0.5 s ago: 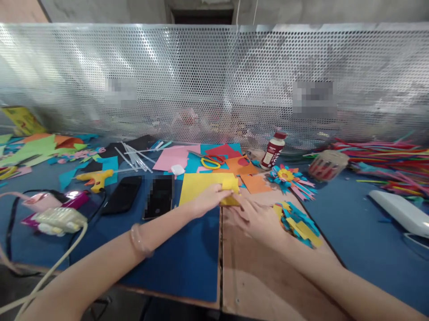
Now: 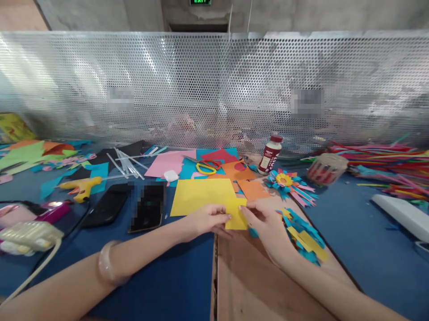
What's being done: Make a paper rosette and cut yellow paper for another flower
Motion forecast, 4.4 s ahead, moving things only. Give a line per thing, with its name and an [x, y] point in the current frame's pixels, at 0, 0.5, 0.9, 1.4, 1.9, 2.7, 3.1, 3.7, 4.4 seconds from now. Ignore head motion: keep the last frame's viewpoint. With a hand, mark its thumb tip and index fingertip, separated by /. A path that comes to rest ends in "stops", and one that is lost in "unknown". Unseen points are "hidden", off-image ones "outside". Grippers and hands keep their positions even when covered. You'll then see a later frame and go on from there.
small folded yellow paper: [235, 214] [230, 217] [233, 214] [231, 222] [234, 229] [228, 218] [227, 218] [230, 221] [229, 221]
left hand: [235, 217]/[240, 218] [228, 212]/[230, 209] [228, 211]/[221, 218] [224, 211]/[229, 211] [229, 221]/[235, 208] [227, 203]/[232, 210] [229, 207]/[232, 210] [230, 212]/[233, 213] [230, 214]/[231, 211]
right hand: [241, 208]/[239, 211] [237, 212]/[235, 210] [241, 209]/[241, 208] [239, 215]/[237, 213] [235, 217]/[236, 218] [238, 220]/[225, 213] [237, 226]/[226, 215] [233, 216]/[231, 221] [232, 216]/[231, 220]

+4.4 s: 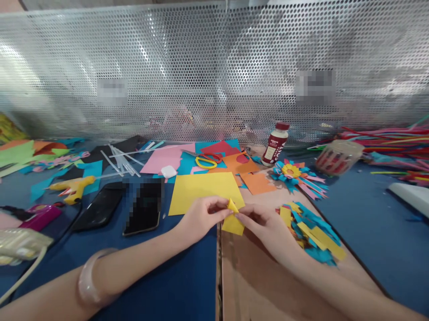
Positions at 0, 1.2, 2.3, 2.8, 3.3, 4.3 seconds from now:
small folded yellow paper: [233, 219] [233, 219] [237, 235] [239, 241] [234, 230] [227, 219]
left hand: [233, 212]/[234, 209] [232, 209]/[236, 202] [239, 222]/[223, 181] [241, 230]/[228, 187] [236, 218]/[228, 191] [231, 207]/[227, 204]
right hand: [236, 214]/[235, 218] [238, 214]/[236, 215] [238, 218]/[238, 219] [240, 216]/[242, 223] [236, 216]/[238, 224] [236, 222]/[245, 238]

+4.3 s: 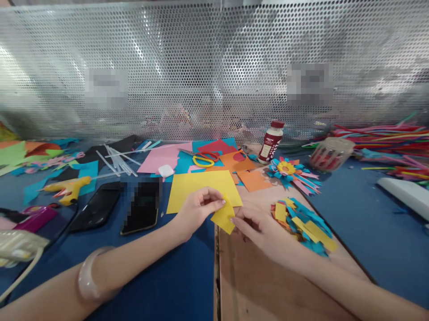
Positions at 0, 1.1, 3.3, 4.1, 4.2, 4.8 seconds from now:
small folded yellow paper: [225, 216] [204, 193] [209, 162] [211, 165] [217, 171] [215, 168]
scissors with yellow and red handles: [202, 159] [194, 156] [278, 212] [255, 227] [255, 226] [251, 227]
left hand: [227, 203]/[224, 201] [208, 185]/[207, 188] [203, 177]/[203, 159] [205, 180]/[203, 163] [211, 186]/[210, 171] [206, 183]/[210, 175]
right hand: [233, 218]/[241, 233] [199, 154]/[203, 154] [270, 219]/[270, 233] [249, 237]/[248, 229] [248, 239]/[247, 233] [252, 240]/[246, 228]

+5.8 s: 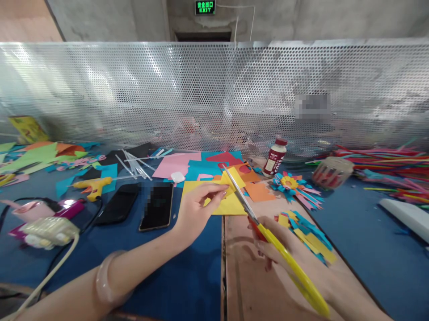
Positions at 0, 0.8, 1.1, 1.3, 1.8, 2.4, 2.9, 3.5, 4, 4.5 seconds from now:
right hand: [259, 243]/[252, 233] [261, 245]/[253, 232] [258, 246]/[252, 231] [259, 245]/[252, 233] [257, 246]/[255, 245] [259, 247]/[258, 249] [259, 247]/[260, 248] [260, 248]/[261, 251] stops

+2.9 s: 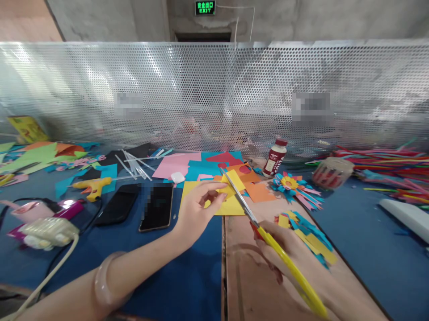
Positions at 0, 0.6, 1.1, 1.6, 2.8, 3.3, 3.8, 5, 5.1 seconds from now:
small folded yellow paper: [233, 182] [233, 182] [232, 183] [232, 183] [216, 187] [216, 202] [213, 188] [255, 177] [262, 171]
scissors with yellow and red handles: [259, 227] [259, 228] [258, 229] [258, 229] [273, 208] [258, 215] hidden [304, 208] [286, 211]
left hand: [223, 196]/[227, 187] [223, 196]/[225, 185] [224, 195]/[225, 185] [224, 196]/[225, 185] [220, 193]/[223, 185] [220, 204]/[223, 199] [219, 192]/[215, 182] [258, 177]/[254, 160] [260, 172]/[264, 160]
right hand: [259, 248]/[260, 249] [261, 249]/[261, 251] [258, 250]/[261, 253] [257, 250]/[262, 253] [264, 217]/[262, 226] [262, 219]/[270, 227] unknown

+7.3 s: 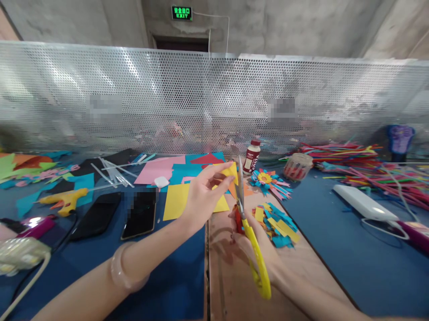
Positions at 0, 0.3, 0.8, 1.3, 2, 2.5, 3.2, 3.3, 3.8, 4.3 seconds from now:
small folded yellow paper: [231, 171] [232, 172] [232, 172] [232, 172] [233, 173] [232, 173] [235, 175] [235, 175] [239, 176] [216, 178]
scissors with yellow and red handles: [244, 220] [244, 220] [244, 220] [244, 221] [246, 222] [246, 222] [247, 225] [247, 226] [251, 227] [262, 208]
left hand: [233, 177]/[234, 165] [233, 178]/[234, 170] [233, 179]/[231, 170] [233, 180]/[232, 171] [235, 181]/[232, 171] [234, 181]/[232, 171] [237, 183]/[235, 172] [238, 183]/[237, 172] [242, 185]/[241, 173] [216, 178]/[216, 165]
right hand: [231, 237]/[233, 224] [231, 237]/[234, 225] [232, 238]/[234, 224] [233, 237]/[236, 229] [234, 240]/[235, 232] [233, 237]/[237, 235] [234, 231]/[239, 240] [236, 232]/[241, 242] [235, 230]/[243, 241] [241, 211]/[243, 206]

